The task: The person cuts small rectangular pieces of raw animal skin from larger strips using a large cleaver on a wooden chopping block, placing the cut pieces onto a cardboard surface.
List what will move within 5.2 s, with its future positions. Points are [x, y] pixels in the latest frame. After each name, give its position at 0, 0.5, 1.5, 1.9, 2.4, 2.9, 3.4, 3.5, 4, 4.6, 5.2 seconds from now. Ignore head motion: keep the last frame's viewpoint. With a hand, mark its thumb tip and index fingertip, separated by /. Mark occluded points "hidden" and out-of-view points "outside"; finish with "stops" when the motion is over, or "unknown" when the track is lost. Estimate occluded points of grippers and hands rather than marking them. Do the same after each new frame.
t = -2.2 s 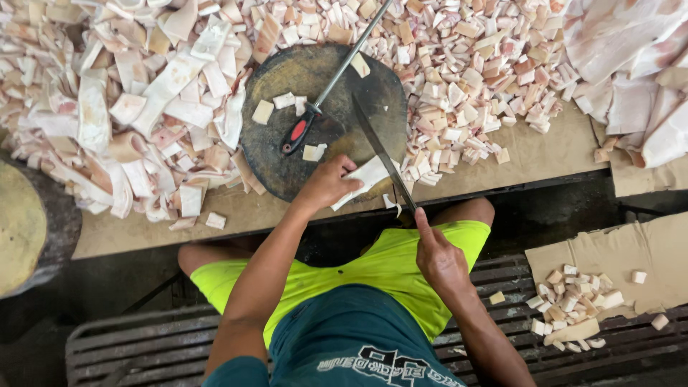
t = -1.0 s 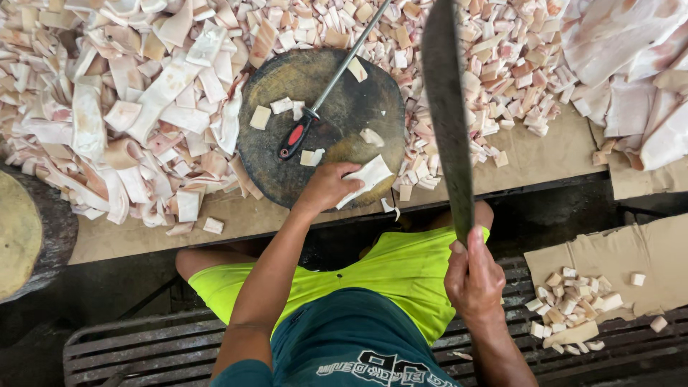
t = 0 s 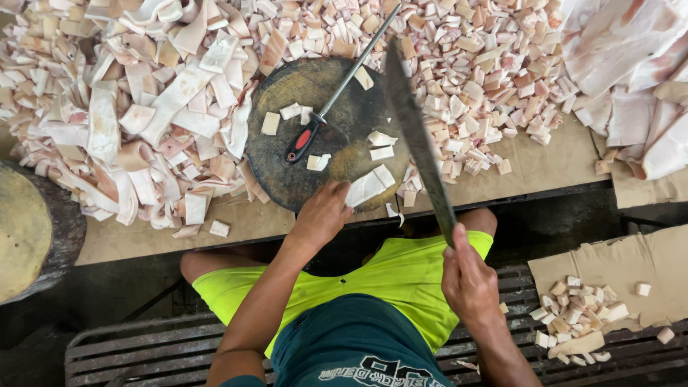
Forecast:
large cleaver: [419, 145] [414, 146] [411, 152] [392, 175] [440, 142] [466, 136] [457, 147] [456, 147] [459, 150] [425, 136] [415, 129]
long pale skin strip: [177, 95] [177, 95] [177, 95] [177, 95] [177, 95] [177, 95] [177, 95] [172, 94] [205, 120] [363, 188] [370, 180]
left hand: [351, 209]/[347, 186] [357, 206]/[349, 186] [363, 205]/[347, 185] [360, 208]/[348, 190] [304, 184]/[287, 163] [416, 115]/[404, 85] [170, 117]/[150, 82] [167, 114]/[150, 84] [215, 127]/[211, 87] [350, 205]/[352, 179] [356, 201]/[352, 186]
right hand: [450, 250]/[460, 226] [442, 251]/[452, 226] [436, 262]/[447, 239] [431, 266]/[434, 236] [472, 209]/[477, 190] [457, 207]/[475, 186] [447, 208]/[453, 189] [448, 210]/[455, 189] [447, 235]/[456, 209] [442, 243]/[458, 214] [433, 244]/[442, 220]

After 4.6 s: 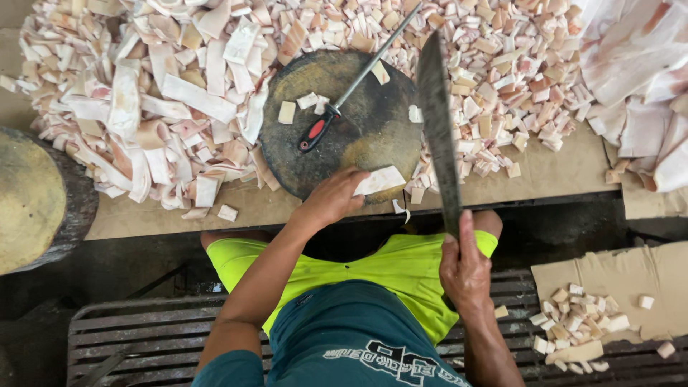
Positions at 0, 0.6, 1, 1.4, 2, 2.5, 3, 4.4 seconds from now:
large cleaver: [441, 134] [432, 125] [422, 146] [400, 158] [417, 147] [408, 143] [385, 172] [443, 138]
long pale skin strip: [376, 181] [383, 172] [378, 178] [378, 174] [360, 185] [364, 179] [369, 177] hidden
left hand: [361, 198]/[366, 173] [368, 194]/[365, 179] [370, 193]/[368, 179] [376, 190]/[371, 177] [348, 211]/[344, 193] [354, 202]/[350, 188] [365, 199]/[357, 190] [227, 113]/[215, 104]
right hand: [449, 240]/[467, 212] [441, 239]/[453, 215] [447, 244]/[455, 218] [439, 244]/[439, 215] [438, 249]/[447, 221] [430, 247]/[436, 220] [424, 250]/[425, 221] [464, 218]/[470, 191]

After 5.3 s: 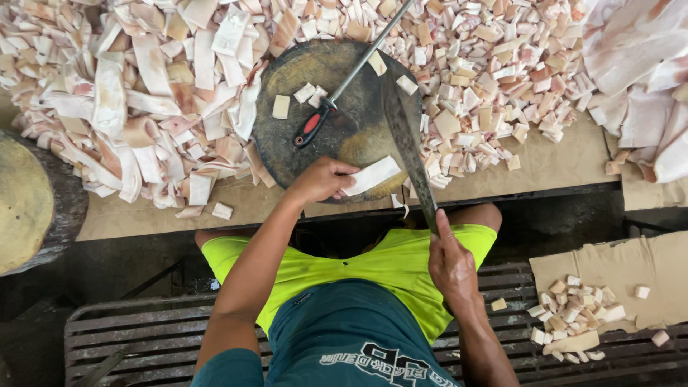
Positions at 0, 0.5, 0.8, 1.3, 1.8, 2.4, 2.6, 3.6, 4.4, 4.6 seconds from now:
large cleaver: [410, 151] [420, 143] [390, 156] [399, 156] [401, 152] [382, 175] [372, 205] [429, 151] [462, 119] [410, 152]
narrow pale skin strip: hidden hidden hidden hidden hidden hidden hidden [209, 154] [384, 168] [378, 172]
left hand: [353, 179]/[358, 173] [360, 179]/[361, 172] [364, 179]/[361, 173] [363, 174]/[363, 175] [361, 173]/[360, 176] [318, 177]/[316, 171] [258, 180]/[247, 171] [206, 159]/[223, 157] [358, 193]/[362, 167] [359, 191]/[360, 168]
right hand: [438, 239]/[445, 212] [445, 239]/[451, 213] [432, 246]/[432, 213] [436, 247]/[434, 217] [435, 250]/[438, 221] [427, 262]/[427, 232] [431, 264]/[422, 234] [439, 232]/[449, 203] [454, 235]/[473, 212] [445, 240]/[449, 210]

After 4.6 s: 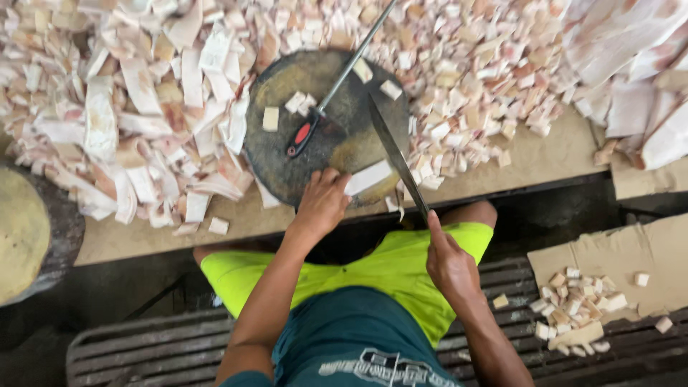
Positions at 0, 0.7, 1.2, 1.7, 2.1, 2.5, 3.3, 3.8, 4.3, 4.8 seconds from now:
large cleaver: [397, 156] [424, 130] [387, 152] [372, 162] [369, 169] [393, 152] [438, 132] [432, 146] [423, 156] [423, 155]
long curled pink skin strip: hidden hidden hidden hidden hidden hidden hidden [239, 173] [341, 159] [316, 128]
tan and pink skin strip: hidden hidden hidden hidden hidden hidden hidden [242, 213] [311, 170] [311, 170]
left hand: [349, 197]/[349, 174] [358, 197]/[353, 178] [360, 195]/[354, 180] [362, 193]/[355, 186] [366, 193]/[356, 190] [364, 198]/[355, 191] [216, 202]/[210, 173] [244, 181]/[236, 160] [327, 170]/[327, 157] [325, 147]/[325, 121]
right hand: [437, 242]/[439, 212] [439, 240]/[449, 215] [428, 241]/[430, 212] [423, 250]/[418, 218] [421, 251]/[421, 221] [425, 257]/[427, 225] [464, 215]/[467, 188] [446, 228]/[454, 198] [439, 232]/[447, 203] [436, 235]/[445, 207]

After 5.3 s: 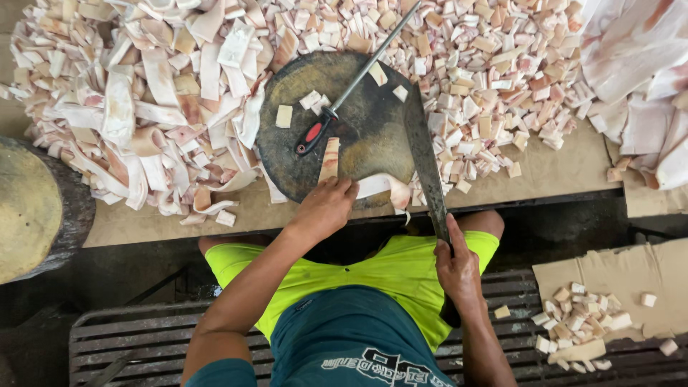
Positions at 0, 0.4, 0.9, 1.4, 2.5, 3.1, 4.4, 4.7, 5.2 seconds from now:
large cleaver: [426, 161] [421, 159] [428, 146] [423, 143] [447, 121] [388, 164] [400, 163] [409, 157] [394, 182]
long curled pink skin strip: [382, 187] [372, 188] [395, 171] [392, 171] [389, 175] [375, 185] [379, 186] [377, 187] [371, 192]
left hand: [347, 204]/[351, 187] [348, 206]/[351, 183] [386, 174]/[382, 169] [386, 188]/[382, 171] [370, 192]/[370, 177] [358, 202]/[354, 190] [368, 199]/[362, 192] [367, 200]/[361, 193] [358, 206]/[344, 183]
right hand: [442, 242]/[452, 212] [444, 248]/[453, 218] [448, 242]/[459, 214] [452, 242]/[455, 214] [451, 242]/[466, 218] [432, 251]/[433, 220] [429, 259]/[434, 228] [436, 261]/[444, 232] [436, 274]/[438, 245]

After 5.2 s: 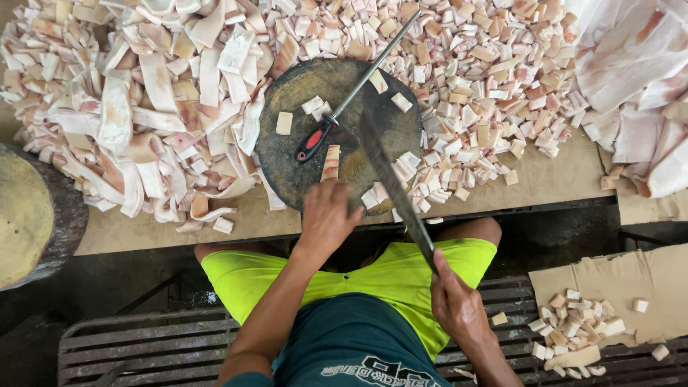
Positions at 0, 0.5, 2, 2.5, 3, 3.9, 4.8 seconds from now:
large cleaver: [394, 188] [442, 153] [420, 159] [425, 153] [423, 153] [424, 162] [457, 141]
tan and pink skin strip: [331, 167] [356, 180] [377, 194] [376, 194] [375, 192] [368, 196] hidden
left hand: [359, 212]/[345, 189] [346, 207]/[337, 175] [362, 220]/[360, 199] [345, 211]/[359, 197] [343, 208]/[360, 195] [345, 207]/[357, 195] [269, 189]/[252, 178]
right hand: [437, 279]/[439, 250] [466, 230]/[470, 206] [451, 251]/[454, 223] [453, 255]/[463, 229] [446, 257]/[460, 233] [448, 274]/[465, 251] [482, 224]/[487, 201]

